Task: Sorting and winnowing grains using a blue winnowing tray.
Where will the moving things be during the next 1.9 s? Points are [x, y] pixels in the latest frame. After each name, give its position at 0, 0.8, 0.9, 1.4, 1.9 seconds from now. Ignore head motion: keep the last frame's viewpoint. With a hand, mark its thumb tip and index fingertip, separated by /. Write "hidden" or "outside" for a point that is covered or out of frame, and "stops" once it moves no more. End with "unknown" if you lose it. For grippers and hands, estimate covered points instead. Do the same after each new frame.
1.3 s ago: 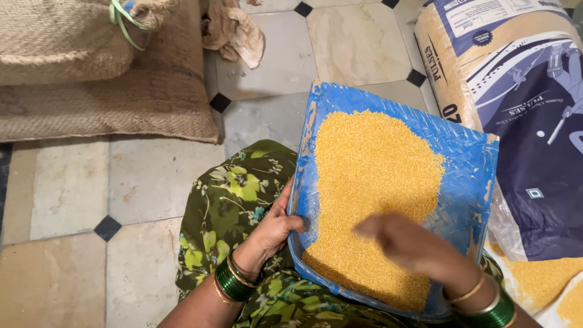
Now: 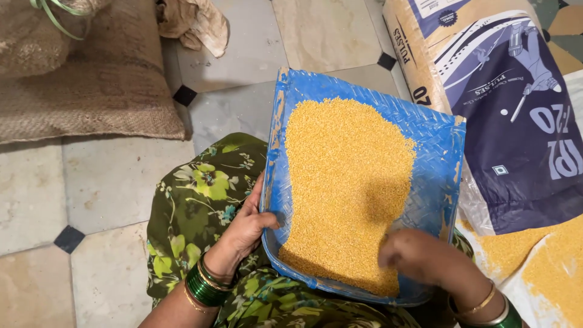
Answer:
right hand: [392, 254]/[377, 254] [361, 256]/[337, 252] [367, 225]/[333, 208] [370, 255]/[359, 253] [341, 255]/[316, 248]

